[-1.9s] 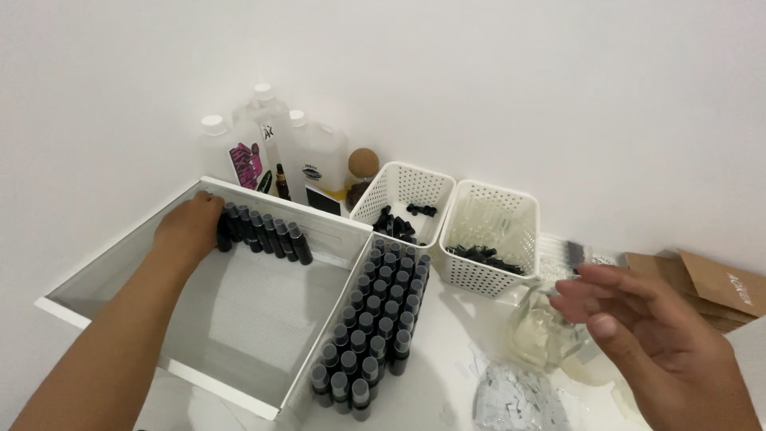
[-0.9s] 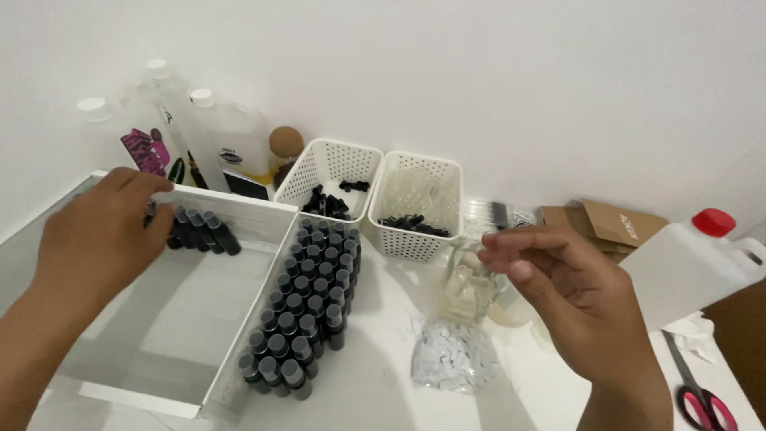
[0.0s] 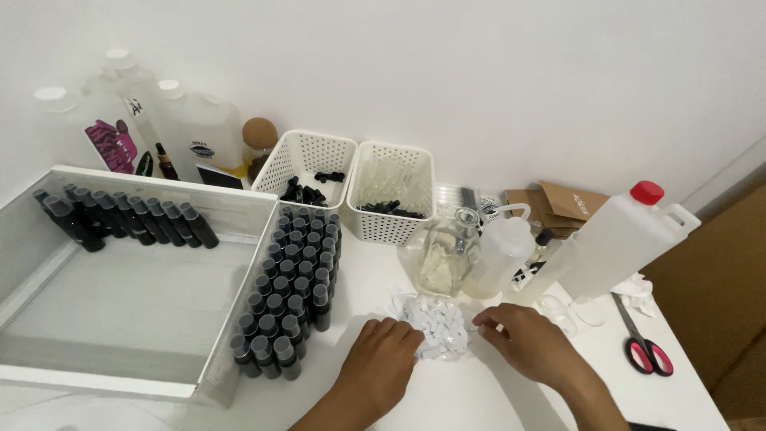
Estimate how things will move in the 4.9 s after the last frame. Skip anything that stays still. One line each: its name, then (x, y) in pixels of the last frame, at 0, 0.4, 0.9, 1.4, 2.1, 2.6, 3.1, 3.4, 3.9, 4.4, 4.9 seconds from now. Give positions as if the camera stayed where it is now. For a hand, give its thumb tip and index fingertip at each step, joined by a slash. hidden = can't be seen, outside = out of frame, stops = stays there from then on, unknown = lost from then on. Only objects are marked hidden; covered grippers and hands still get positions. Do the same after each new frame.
small sticker label with white lettering: hidden hidden hidden hidden (487, 304) (445, 237) (418, 209) (426, 211) (424, 203) stops
left hand: (407, 357)/(415, 349) (406, 352)/(416, 343) (406, 352)/(413, 346) (408, 353)/(414, 347) (422, 349)/(428, 330) (443, 237)/(445, 235) (420, 215)/(412, 200) (422, 215)/(430, 197) (415, 208)/(424, 188) (410, 215)/(426, 192) (411, 220)/(430, 198)
right hand: (486, 329)/(478, 330) (476, 326)/(466, 316) (474, 323)/(470, 321) (477, 328)/(474, 329) (494, 308)/(491, 312) (447, 246)/(443, 241) (437, 209)/(436, 214) (437, 208)/(433, 209) (435, 205)/(427, 198) (433, 207)/(429, 201) (435, 209)/(427, 206)

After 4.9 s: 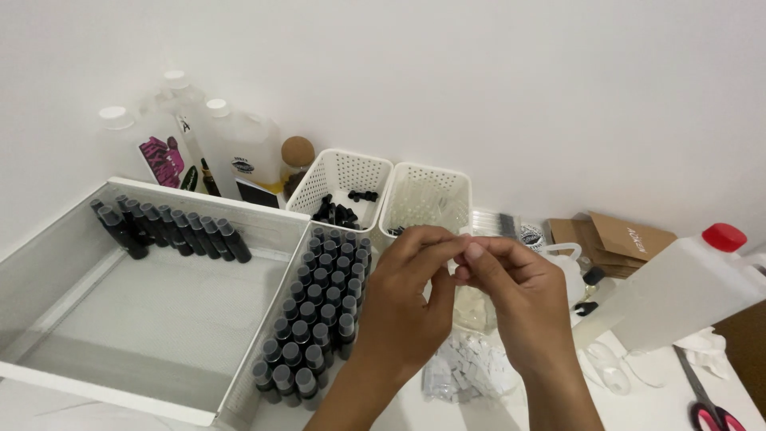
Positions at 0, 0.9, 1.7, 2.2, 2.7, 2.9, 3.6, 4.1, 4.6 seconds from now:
left hand: (445, 261)/(468, 240) (449, 263)/(476, 243) (452, 259)/(469, 245) (457, 256)/(467, 245) stops
right hand: (472, 249)/(463, 243) (479, 253)/(468, 247) (475, 258)/(464, 250) (472, 257)/(459, 257) (473, 257)/(459, 254) (474, 257)/(460, 254) (472, 259)/(459, 253) (473, 258)/(459, 254) (471, 256)/(461, 262)

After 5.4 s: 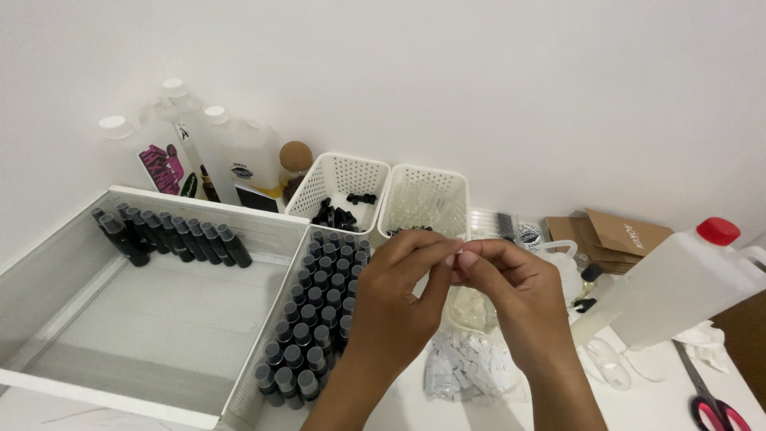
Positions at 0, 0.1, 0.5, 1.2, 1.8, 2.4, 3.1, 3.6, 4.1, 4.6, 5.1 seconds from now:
small black spray bottle: (346, 333) (346, 333) (346, 333) hidden hidden hidden (347, 341) (379, 324) (435, 243) (424, 233) (431, 233)
small sticker label with white lettering: (458, 250) (458, 250) (459, 253) (416, 240) (418, 244) (453, 265) (488, 245) hidden hidden hidden (444, 248)
left hand: (449, 256)/(461, 244) (450, 255)/(461, 244) (450, 256)/(462, 247) (411, 238)/(418, 242) (405, 239)/(417, 246) (431, 257)/(443, 261) (348, 335)/(336, 317) (375, 314)/(370, 305) (424, 255)/(421, 232) (417, 240)/(425, 230) (413, 236)/(429, 231)
right hand: (465, 258)/(456, 255) (465, 258)/(458, 255) (465, 259)/(458, 260) (450, 299)/(444, 306) (425, 292)/(427, 311) (468, 264)/(451, 287) (499, 246)/(489, 255) (450, 292)/(451, 246) (438, 272)/(487, 218) (458, 257)/(482, 219) (464, 251)/(454, 255)

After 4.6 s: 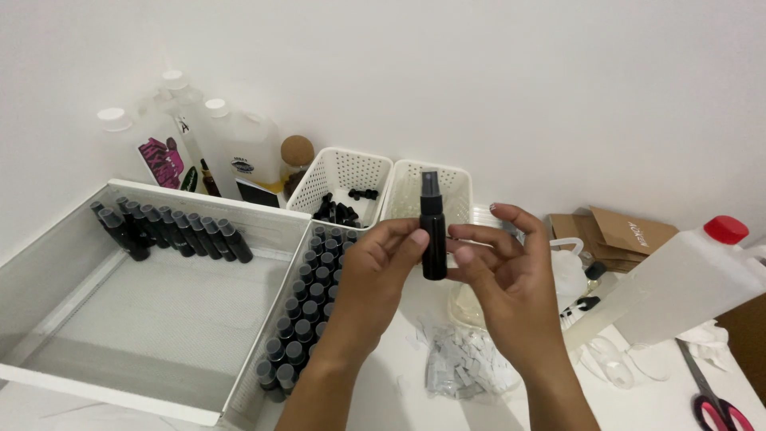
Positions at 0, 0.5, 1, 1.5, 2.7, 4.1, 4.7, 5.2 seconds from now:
small black spray bottle: (432, 227) (439, 227) (446, 230) (451, 231) (451, 231) (439, 226) (453, 229) (454, 232)
left hand: (424, 235)/(432, 225) (419, 230)/(435, 226) (431, 259)/(442, 233) (451, 262)/(448, 234) (453, 257)/(450, 236) (441, 250)/(440, 233) (448, 259)/(449, 241) (451, 260)/(448, 243)
right hand: (465, 252)/(490, 214) (471, 246)/(461, 250) (469, 249)/(459, 260) (466, 250)/(460, 261) (467, 251)/(462, 257) (480, 239)/(469, 246) (456, 251)/(458, 238) (462, 256)/(468, 246)

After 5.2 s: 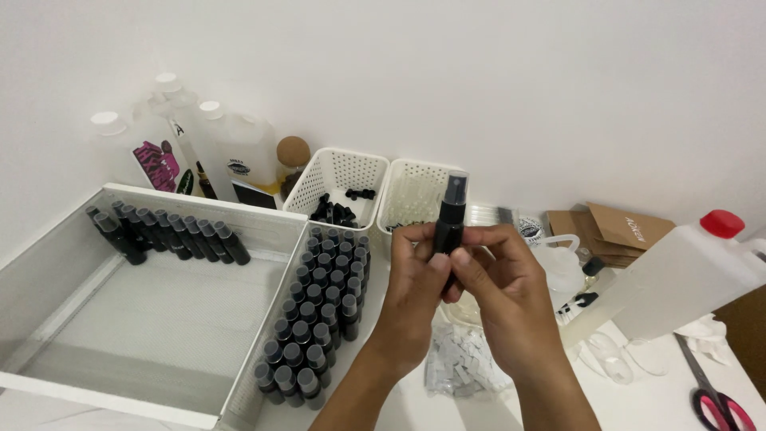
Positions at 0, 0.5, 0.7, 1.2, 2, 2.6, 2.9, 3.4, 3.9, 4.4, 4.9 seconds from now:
small black spray bottle: (449, 231) (452, 232) (458, 236) (459, 235) (465, 235) (477, 238) (480, 241) (382, 302) (150, 249) (147, 249) (143, 245)
small sticker label with white lettering: (443, 257) (446, 262) (449, 265) (447, 263) (455, 268) (454, 270) hidden hidden hidden hidden hidden
left hand: (446, 260)/(443, 242) (429, 246)/(445, 251) (429, 246)/(452, 247) (430, 244)/(452, 239) (440, 253)/(457, 247) (436, 251)/(457, 236) (447, 259)/(458, 215) (362, 309)/(361, 271) (134, 245)/(151, 232) (132, 246)/(137, 232) (118, 232)/(121, 218)
right hand: (457, 256)/(463, 246) (463, 254)/(468, 249) (470, 250)/(470, 246) (463, 257)/(473, 250) (469, 265)/(480, 249) (470, 270)/(478, 238) (477, 272)/(477, 237) (433, 311)/(406, 275) (538, 263)/(522, 237) (557, 265)/(541, 236) (571, 267)/(556, 240)

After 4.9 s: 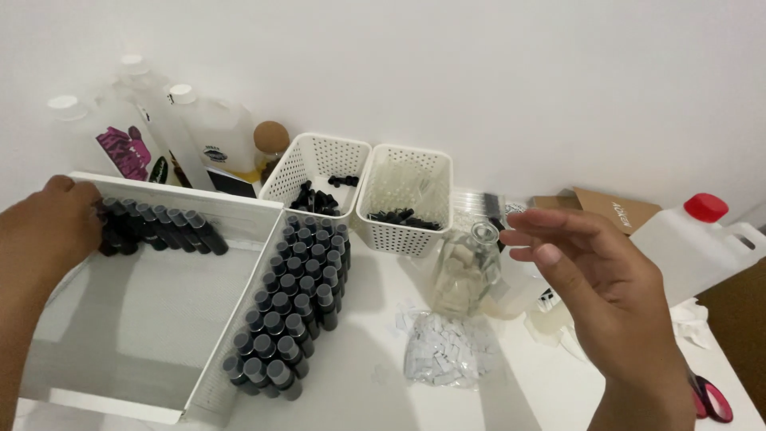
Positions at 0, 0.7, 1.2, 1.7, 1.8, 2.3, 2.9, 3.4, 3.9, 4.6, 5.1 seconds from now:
small white-backed sticker label: hidden hidden hidden (484, 353) (491, 352) (474, 290) (453, 239) (455, 218) (446, 232) (448, 227) (449, 226)
left hand: (88, 220)/(92, 205) (413, 381)/(416, 357) (421, 377)/(421, 365) (423, 375)/(421, 360) (423, 374)/(425, 358) (478, 307)/(478, 308) (446, 243)/(443, 245) (447, 234)/(454, 219) (434, 230)/(441, 229) (428, 237)/(444, 229) (434, 238)/(445, 227)
right hand: (545, 251)/(531, 222) (500, 320)/(497, 330) (482, 366)/(486, 367) (491, 362)/(493, 363) (501, 360)/(503, 363) (484, 306)/(487, 293) (464, 246)/(466, 253) (469, 235)/(462, 229) (456, 233)/(451, 232) stops

